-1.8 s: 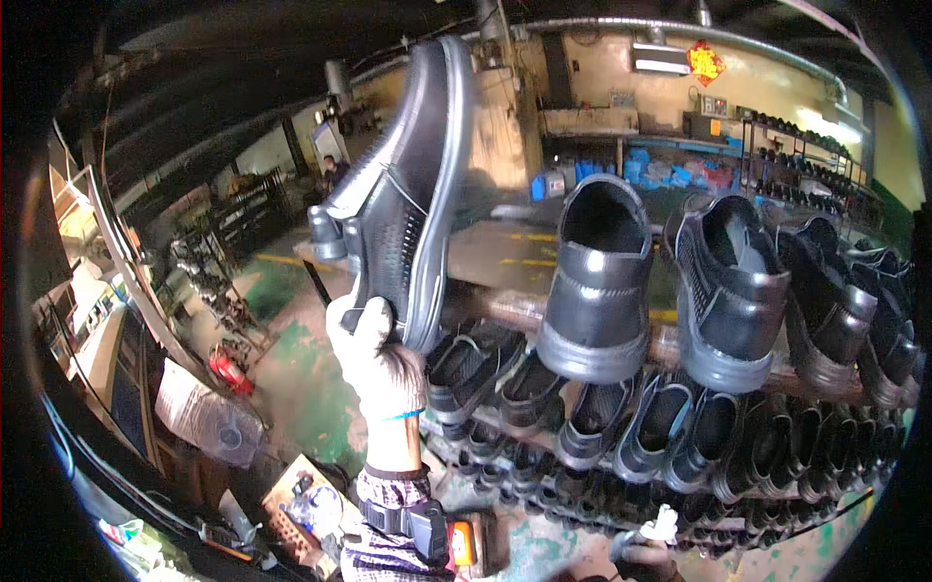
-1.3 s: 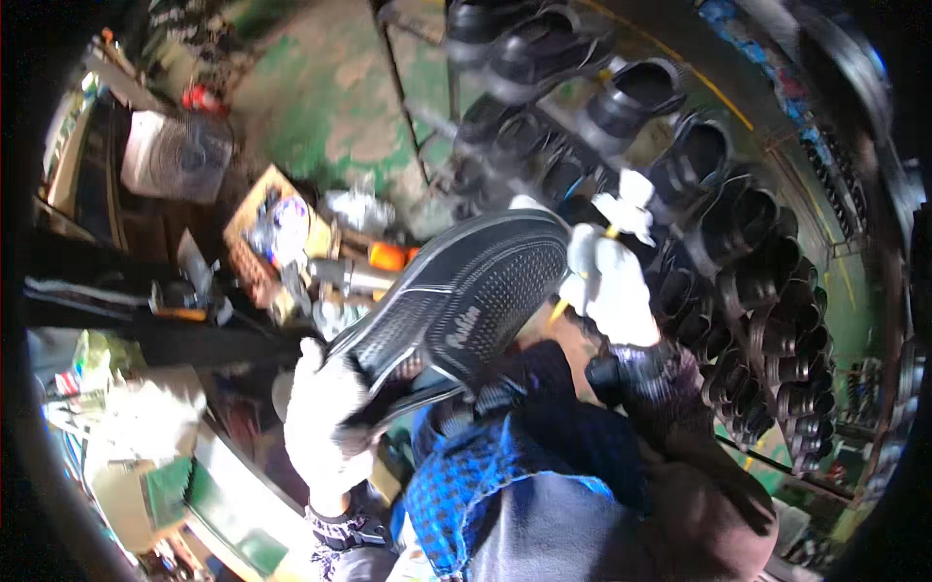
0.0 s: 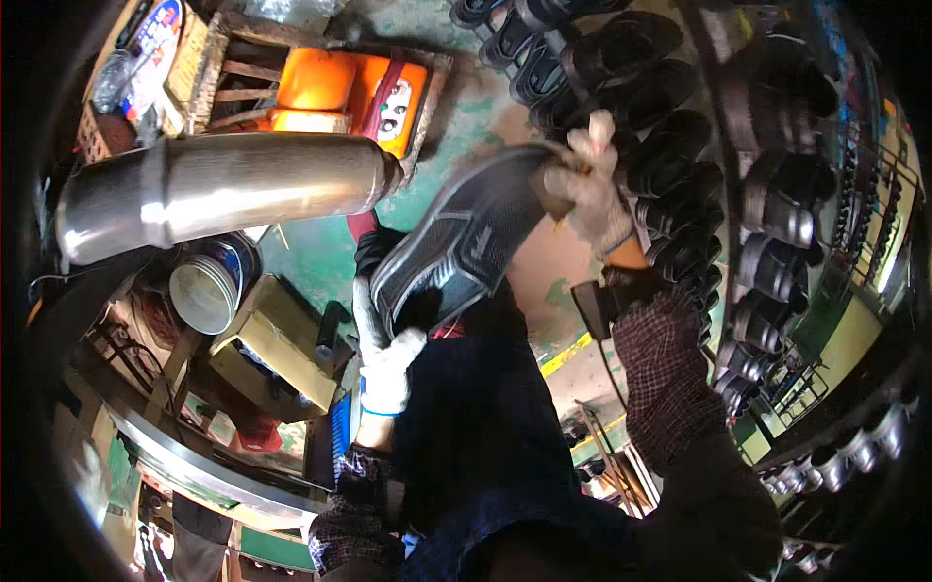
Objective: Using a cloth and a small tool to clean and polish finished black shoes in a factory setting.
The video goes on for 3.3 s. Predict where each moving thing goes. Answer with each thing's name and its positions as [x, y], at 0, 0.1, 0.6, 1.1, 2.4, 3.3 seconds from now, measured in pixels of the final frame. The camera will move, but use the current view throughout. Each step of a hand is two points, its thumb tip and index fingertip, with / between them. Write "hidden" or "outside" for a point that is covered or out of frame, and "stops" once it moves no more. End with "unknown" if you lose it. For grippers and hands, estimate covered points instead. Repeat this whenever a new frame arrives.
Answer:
black slip-on shoe: [459, 240] [449, 212] [416, 235] [421, 233] [431, 171] hidden
yellow stick tool with white cloth and pad: [585, 157] [557, 124] [503, 132] [502, 102] [540, 104] outside
left hand: [410, 332]/[359, 280] [417, 298]/[361, 257] [399, 343]/[345, 296] [350, 303]/[386, 301] [367, 260]/[353, 224] unknown
right hand: [543, 191]/[554, 157] [524, 150]/[532, 117] [488, 159]/[499, 138] [482, 125]/[479, 130] [520, 123]/[514, 100] outside

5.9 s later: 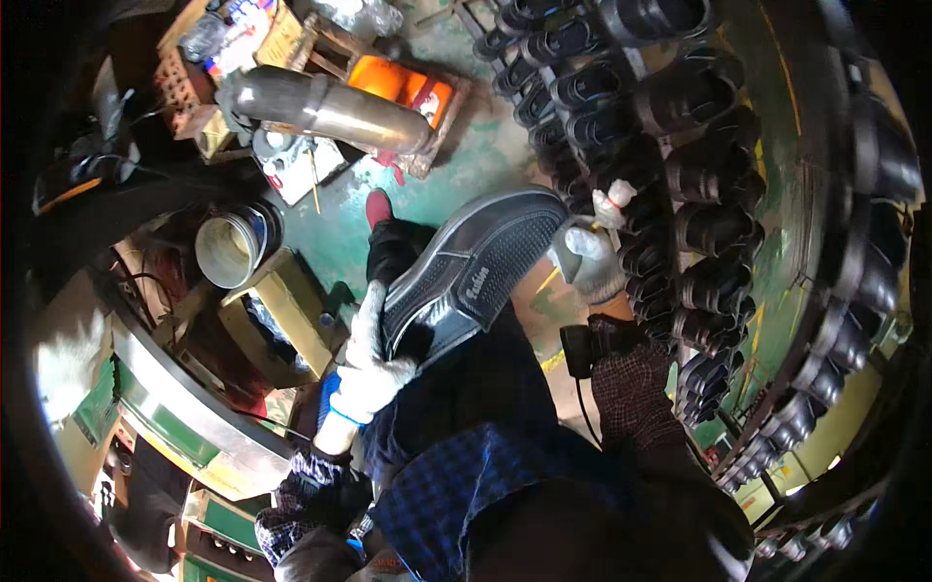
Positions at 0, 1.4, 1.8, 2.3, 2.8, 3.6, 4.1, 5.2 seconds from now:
black slip-on shoe: [466, 274] [444, 189] [444, 181] [453, 197] [442, 206] [457, 183] [500, 324] [540, 176]
yellow stick tool with white cloth and pad: [600, 218] [534, 121] [510, 102] [543, 111] [573, 170] [563, 136] [672, 302] [670, 204]
left hand: [409, 352]/[376, 287] [373, 202]/[402, 205] [383, 200]/[427, 206] [373, 220]/[411, 228] [363, 197]/[377, 190] [414, 219]/[407, 186] [371, 340]/[401, 282] [479, 192]/[478, 179]
right hand: [555, 246]/[552, 250] [520, 135]/[511, 132] [488, 121]/[490, 112] [526, 135]/[518, 123] [555, 179]/[544, 179] [555, 131]/[538, 124] [657, 282]/[631, 255] [629, 187]/[640, 168]

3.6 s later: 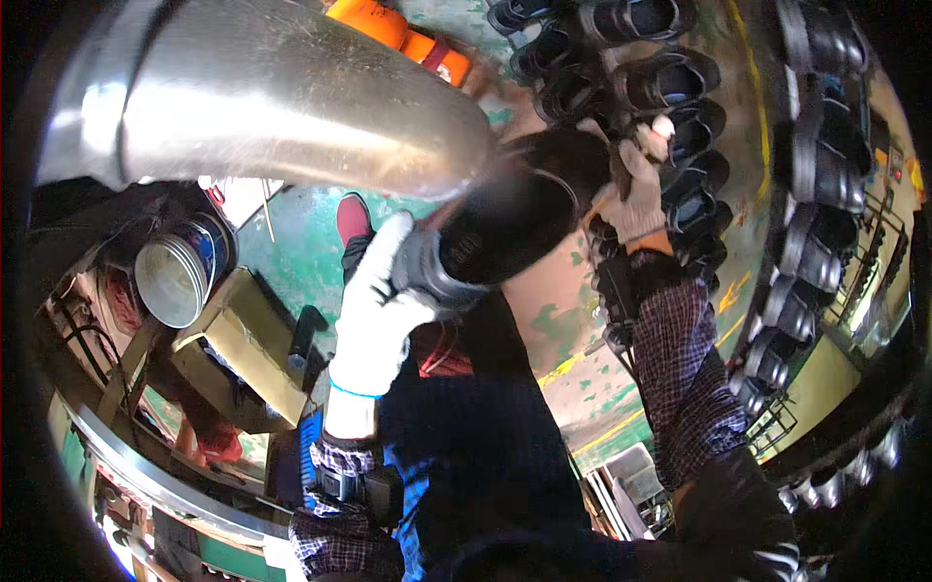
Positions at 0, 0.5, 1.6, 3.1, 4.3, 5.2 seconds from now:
black slip-on shoe: [498, 218] [630, 521] [635, 224] [472, 575] hidden hidden
yellow stick tool with white cloth and pad: [644, 153] [783, 426] [818, 315] hidden hidden hidden
left hand: [433, 293]/[414, 220] outside/[480, 537] [520, 225]/[518, 203] outside unknown
right hand: [636, 144]/[607, 128] [780, 410]/[764, 377] [778, 281]/[791, 253] unknown

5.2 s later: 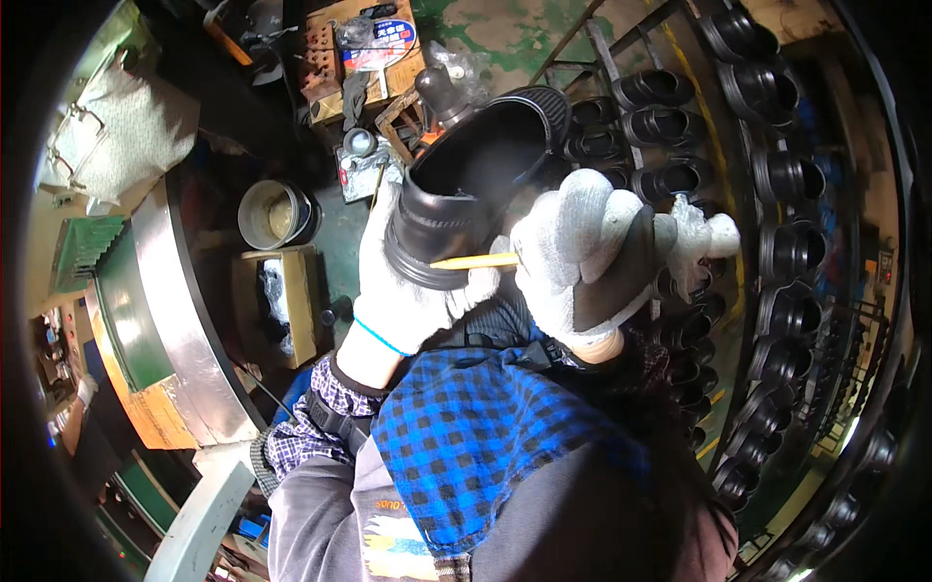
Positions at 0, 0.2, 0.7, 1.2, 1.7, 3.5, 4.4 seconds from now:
black slip-on shoe: [473, 182] [516, 176] [527, 153] [593, 166] hidden hidden hidden
black slip-on shoe: hidden hidden hidden hidden hidden [477, 269] [486, 216]
yellow stick tool with white cloth and pad: [633, 247] [687, 251] [779, 279] [707, 348] [720, 422] [565, 243] [559, 192]
left hand: [387, 198]/[454, 182] [436, 190]/[516, 189] [438, 215]/[512, 225] [503, 169]/[552, 215] unknown
right hand: [643, 222]/[602, 259] [711, 214]/[669, 263] [794, 266]/[778, 252] [688, 311]/[730, 322] [722, 399]/[742, 411] [552, 240]/[549, 244] [563, 180]/[552, 179]

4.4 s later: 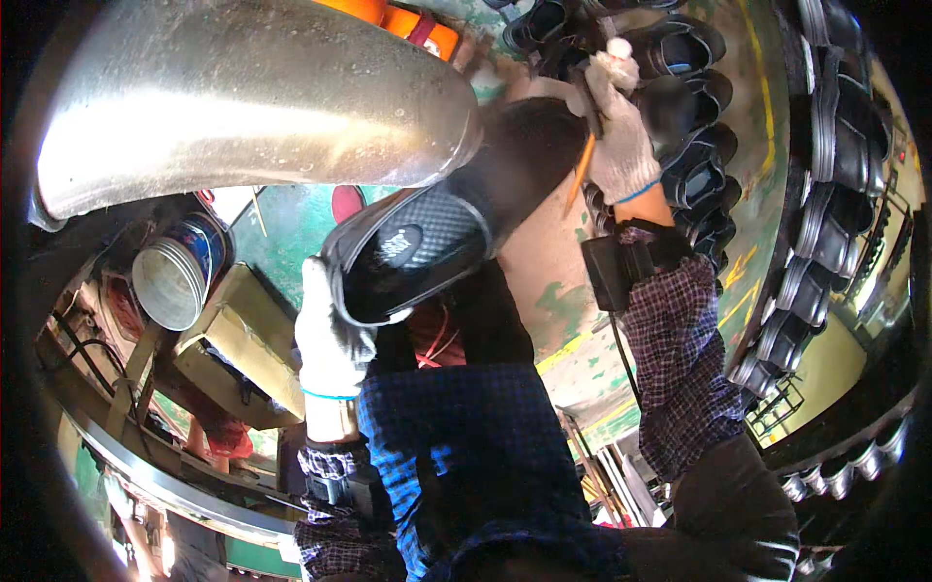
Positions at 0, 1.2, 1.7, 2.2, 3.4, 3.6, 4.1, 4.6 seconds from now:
black slip-on shoe: [451, 215] [493, 239] [487, 190] [555, 140] [516, 491] [537, 574] hidden hidden
yellow stick tool with white cloth and pad: [603, 99] [672, 169] [667, 173] [728, 133] hidden hidden hidden hidden
left hand: [307, 260]/[354, 233] [345, 252]/[396, 243] [314, 191]/[347, 185] [400, 170]/[405, 158] [375, 570]/[362, 540] outside unknown
right hand: [609, 71]/[580, 68] [670, 151]/[643, 137] [668, 148]/[652, 130] [741, 112]/[718, 102] unknown

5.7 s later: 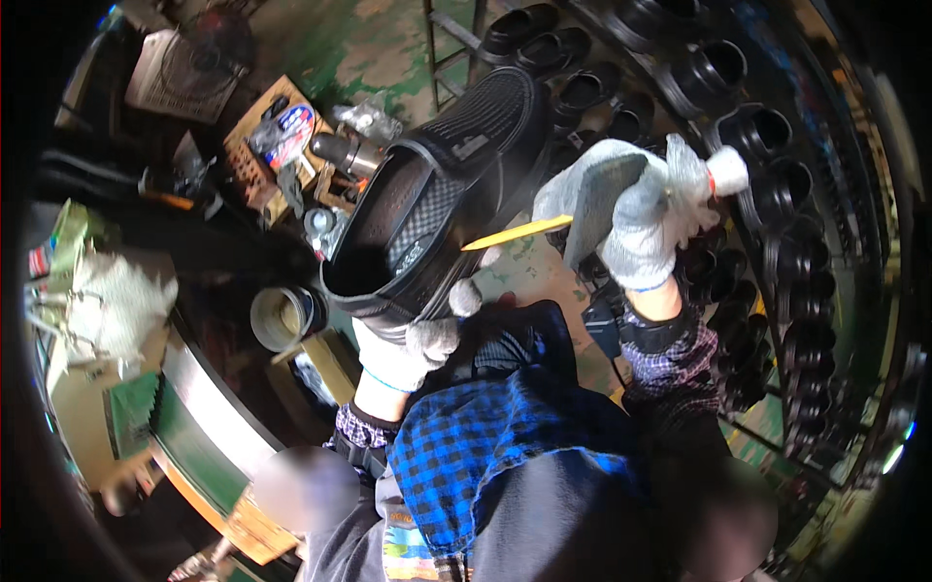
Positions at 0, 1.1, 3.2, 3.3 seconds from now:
black slip-on shoe: [437, 196] [752, 237] hidden hidden
yellow stick tool with white cloth and pad: [641, 196] [754, 404] [541, 211] [547, 207]
left hand: [377, 266]/[444, 240] [718, 289]/[718, 219] [405, 245]/[425, 244] [404, 242]/[424, 241]
right hand: [590, 195]/[599, 161] [768, 390]/[764, 389] [524, 218]/[533, 202] [523, 215]/[533, 199]

